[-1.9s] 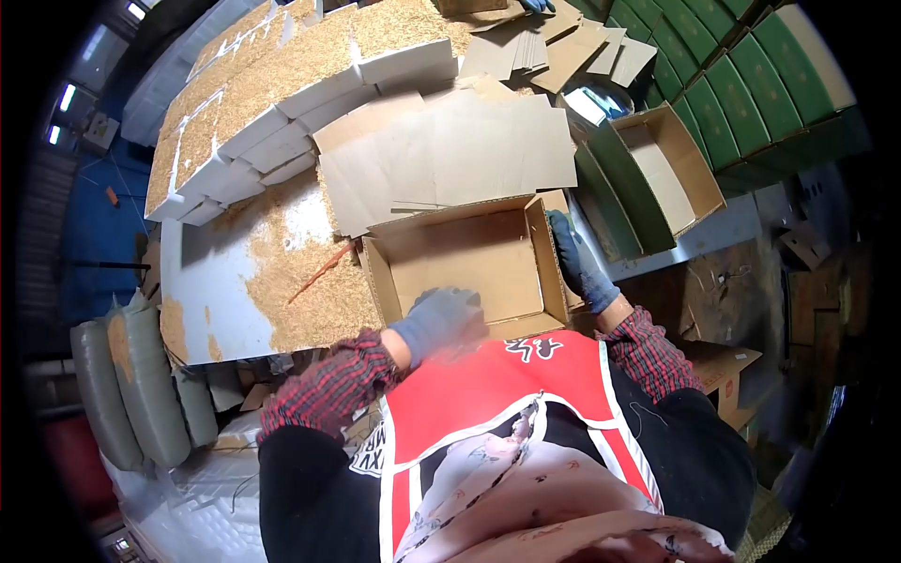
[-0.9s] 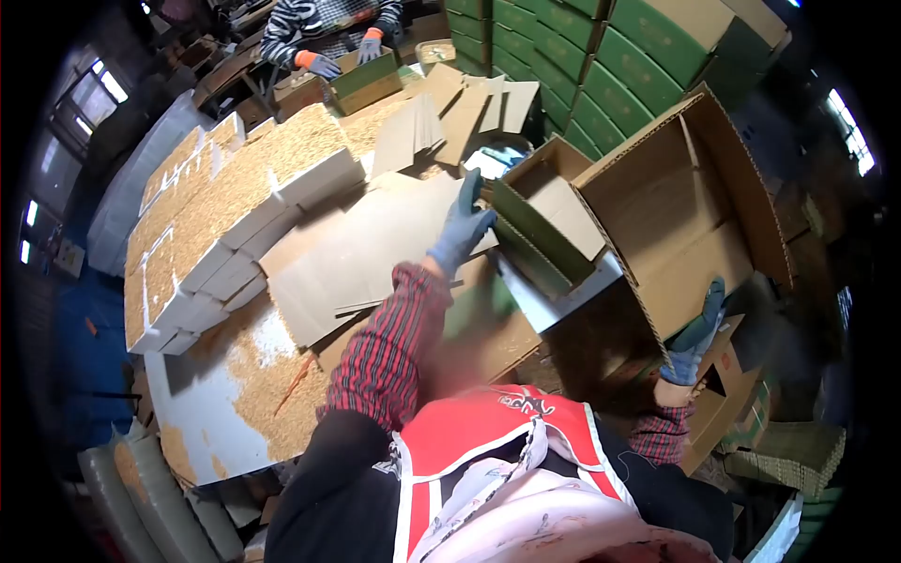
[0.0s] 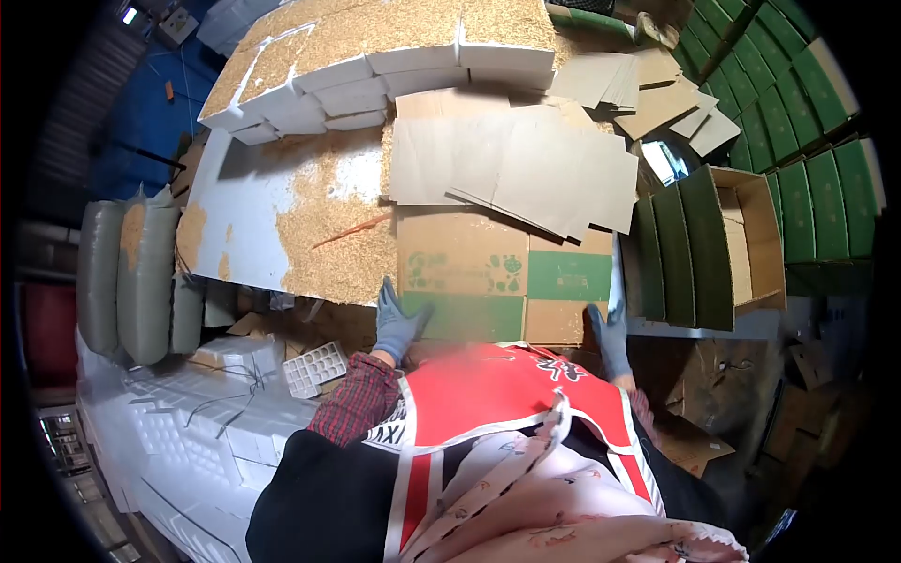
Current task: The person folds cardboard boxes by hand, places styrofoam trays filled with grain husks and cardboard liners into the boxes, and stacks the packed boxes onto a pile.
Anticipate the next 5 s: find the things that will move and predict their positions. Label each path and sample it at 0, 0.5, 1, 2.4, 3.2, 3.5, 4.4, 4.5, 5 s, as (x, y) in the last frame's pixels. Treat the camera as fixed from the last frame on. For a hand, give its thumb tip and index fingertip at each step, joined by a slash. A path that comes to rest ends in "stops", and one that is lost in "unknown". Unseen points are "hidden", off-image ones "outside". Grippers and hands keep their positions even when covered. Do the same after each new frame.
green and brown cardboard box: (504, 284) (489, 312) (473, 301) (503, 304) (476, 306) (476, 278) (470, 264) (464, 263) (402, 276)
styrofoam tray of grain husks: (507, 28) (507, 28) (507, 28) (507, 28) (507, 28) (507, 28) (536, 75) (539, 137) (486, 291)
left hand: (432, 306)/(392, 279) (381, 294)/(397, 284) (366, 272)/(380, 257) (556, 292)/(564, 281) (398, 227)/(429, 219) (408, 262)/(394, 228) (408, 253)/(398, 220) (408, 248)/(402, 213) (411, 243)/(416, 213)
right hand: (591, 310)/(621, 299) (647, 294)/(631, 288) (637, 249)/(636, 234) (587, 355)/(609, 282) (550, 251)/(552, 232) (544, 188)/(539, 193) (608, 109)/(603, 96) (638, 144)/(616, 136) (558, 248)/(549, 234)

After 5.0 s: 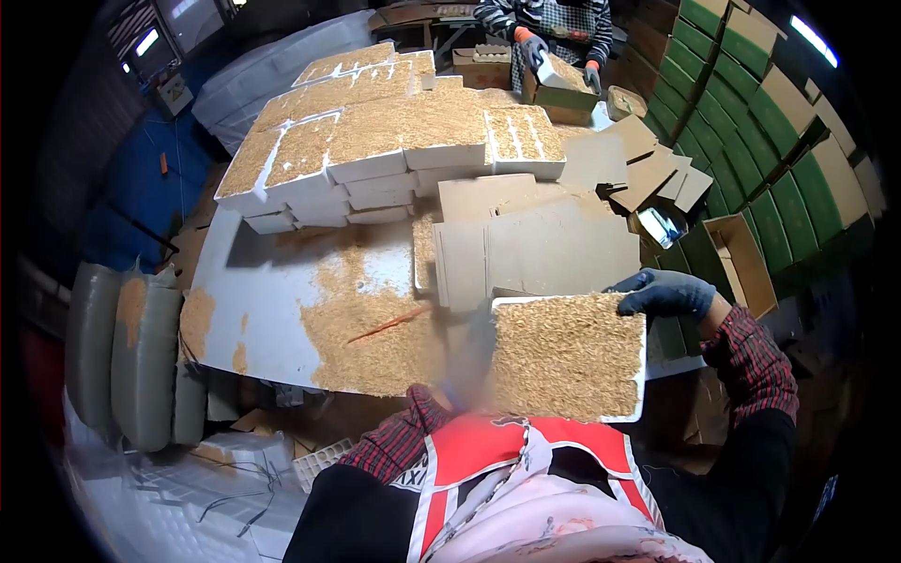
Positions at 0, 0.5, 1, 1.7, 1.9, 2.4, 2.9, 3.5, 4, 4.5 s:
green and brown cardboard box: (479, 359) (544, 360) (543, 357) (543, 357) (543, 357) (543, 357) (548, 337) (540, 359) (707, 313) (762, 271)
styrofoam tray of grain husks: (569, 356) (537, 367) (555, 360) (555, 360) (555, 360) (555, 360) hidden hidden hidden hidden
cardboard liner sheet: hidden hidden (565, 255) (546, 240) (547, 240) (591, 307) (563, 350) (546, 365) (715, 306) (765, 276)
left hand: (493, 326)/(487, 301) (500, 342)/(489, 307) (520, 268)/(518, 217) (505, 257)/(500, 246) (495, 259)/(493, 244) (538, 369)/(555, 355) (546, 380)/(558, 353) (491, 345)/(481, 335) (611, 268)/(615, 253) (686, 252)/(700, 228)
right hand: (623, 310)/(608, 302) (586, 345)/(586, 339) (611, 223)/(609, 221) (652, 214)/(664, 213) (652, 197)/(656, 193) (651, 313)/(652, 298) (567, 371)/(571, 349) (575, 358)/(572, 338) (761, 352)/(776, 332) (773, 320)/(772, 314)

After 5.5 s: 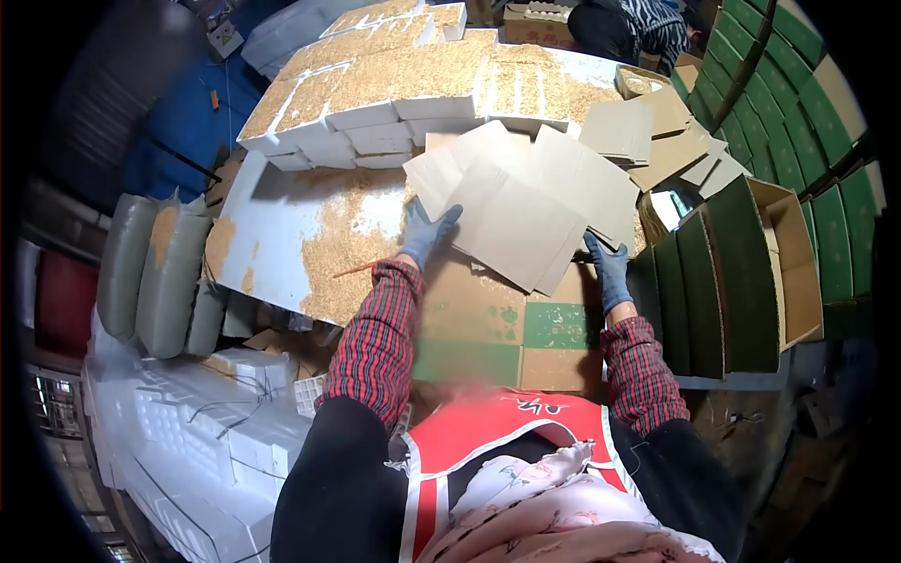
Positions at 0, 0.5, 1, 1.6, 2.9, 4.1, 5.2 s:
pile of cardboard liner sheets: (521, 200) (520, 195) (518, 200) (391, 183) (332, 217) stops
small bunch of cardboard liner sheets: (514, 228) (521, 244) (518, 273) (518, 273) (461, 302) (404, 282) (296, 183)
cardboard liner sheet: hidden hidden hidden hidden (485, 200) (488, 195) (365, 181)
left hand: (456, 210)/(425, 197) (455, 181)/(435, 170) (454, 203)/(460, 195) (326, 222)/(328, 217) (328, 250)/(307, 215) (376, 273)/(385, 262) (285, 228)/(281, 227)
right hand: (587, 239)/(617, 240) (608, 214)/(601, 218) (596, 217)/(602, 216) (444, 171)/(453, 163) (486, 313)/(521, 273) (530, 198)/(549, 183) (393, 195)/(395, 174)

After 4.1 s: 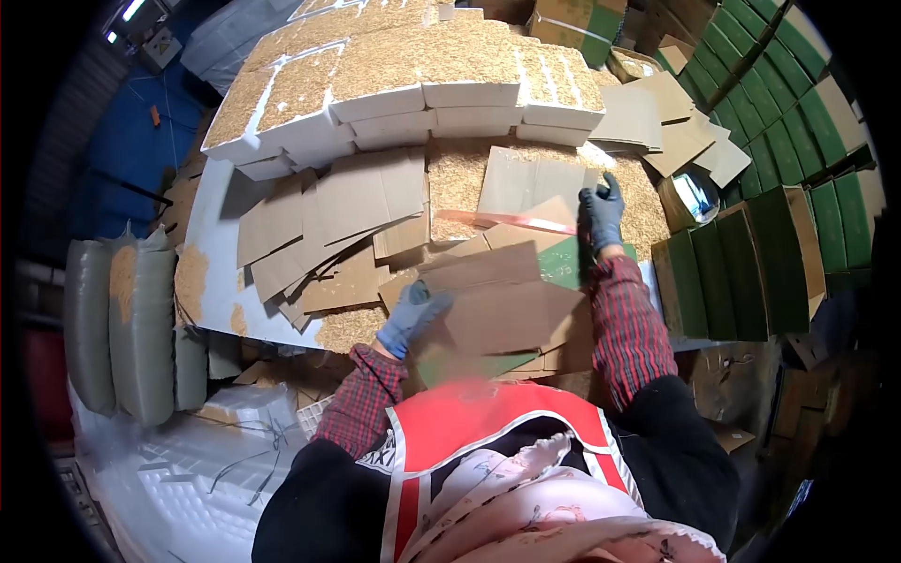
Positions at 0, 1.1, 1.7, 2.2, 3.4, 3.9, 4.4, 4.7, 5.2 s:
green and brown cardboard box: (528, 303) (528, 303) (528, 303) (513, 294) (658, 333) (627, 317) (630, 329) (579, 334) (576, 325)
small bunch of cardboard liner sheets: (493, 303) (299, 196) (312, 217) stops
cardboard liner sheet: (535, 190) (387, 182) (411, 206) stops
left hand: (446, 296)/(447, 280) (291, 252)/(283, 251) (308, 263)/(297, 255) (402, 327)/(377, 316) (571, 331)/(567, 284) (626, 340)/(634, 317) (520, 282)/(530, 259) (504, 302)/(495, 280) (513, 322)/(486, 289)
right hand: (583, 192)/(598, 176) (429, 197)/(427, 172) (548, 184)/(552, 165) (585, 235)/(593, 231) (684, 298)/(698, 258) (667, 371)/(677, 304) (702, 301)/(682, 268) (619, 264)/(609, 261) (578, 204)/(576, 217)

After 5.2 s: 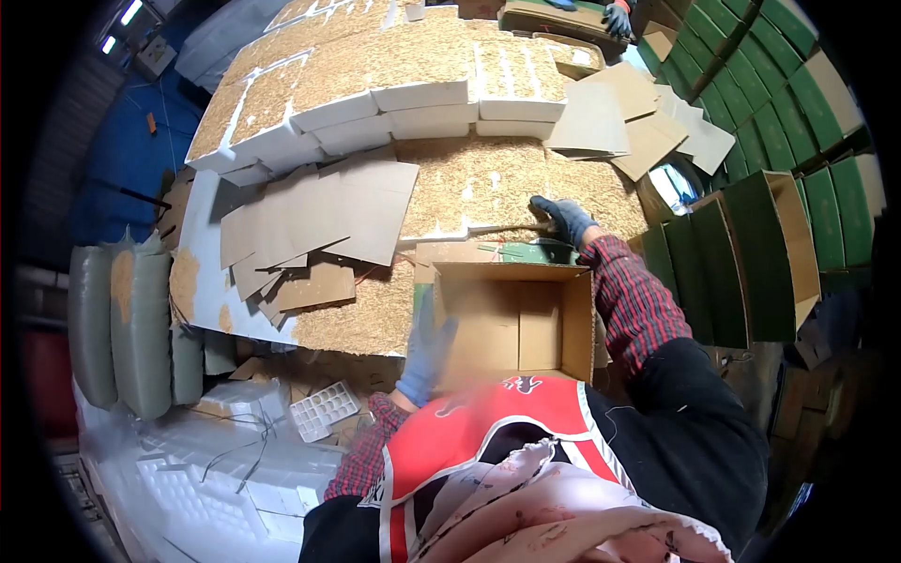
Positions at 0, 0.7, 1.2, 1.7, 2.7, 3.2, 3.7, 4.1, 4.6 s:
green and brown cardboard box: (514, 327) (508, 328) (498, 324) (504, 336) (520, 314) stops
styrofoam tray of grain husks: (504, 186) (544, 191) (578, 266) (524, 329) (518, 316) stops
cardboard liner sheet: (369, 211) (369, 211) (369, 211) (369, 211) (369, 211) (369, 211) (369, 211) (364, 197) (533, 297)
round basket of small cards: (672, 189) (672, 189) (672, 189) (672, 189) (672, 189) (618, 189) (580, 177) stops
small card: hidden hidden hidden hidden hidden hidden hidden (612, 161) (654, 286)
left hand: (454, 322)/(428, 290) (446, 323)/(426, 292) (440, 299)/(450, 280) (447, 308)/(435, 287) (454, 309)/(432, 284) (459, 308)/(437, 280) (415, 286)/(405, 269) (385, 248)/(382, 224) (490, 363)/(503, 356)
right hand: (535, 200)/(535, 213) (589, 205)/(580, 198) (667, 261)/(642, 241) (568, 298)/(567, 292) (621, 179)/(625, 179) (580, 180)/(586, 183) (579, 175)/(589, 172) (619, 170)/(620, 165) (650, 284)/(652, 272)

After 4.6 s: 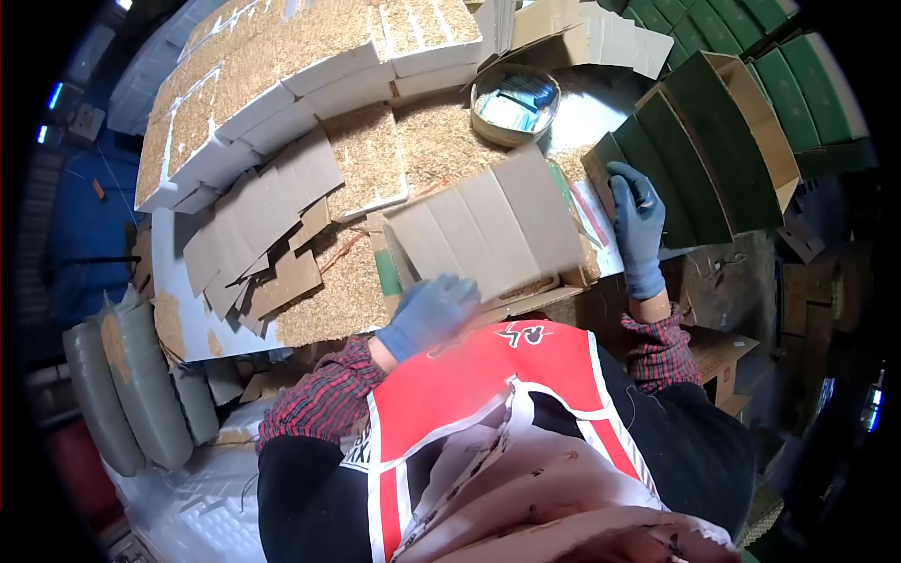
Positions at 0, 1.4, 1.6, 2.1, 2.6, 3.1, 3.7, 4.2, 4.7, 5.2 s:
green and brown cardboard box: (486, 253) (859, 197) (786, 127) (767, 113) stops
green and brown cardboard box: (384, 270) (384, 270) (384, 270) (518, 250) (488, 255) (524, 271) (499, 274) (501, 268) (477, 281) (460, 285)
cardboard liner sheet: (483, 232) (851, 162) (799, 111) hidden hidden hidden hidden hidden hidden hidden
left hand: (456, 311)/(469, 301) (714, 94)/(686, 29) (694, 121)/(684, 67) (475, 307)/(426, 268) (452, 344)/(441, 287) (442, 368)/(455, 313) (431, 259)/(408, 218) (515, 249)/(532, 239) (370, 238)/(388, 226) (401, 302)/(375, 277)
right hand: (603, 189)/(602, 176) (860, 280)/(871, 265) (822, 220)/(815, 207) (594, 278)/(610, 250) (568, 259)/(582, 257) (640, 167)/(611, 160) (560, 244)/(564, 221) (579, 271)/(588, 221) (578, 202)/(543, 194) (399, 172)/(408, 180)

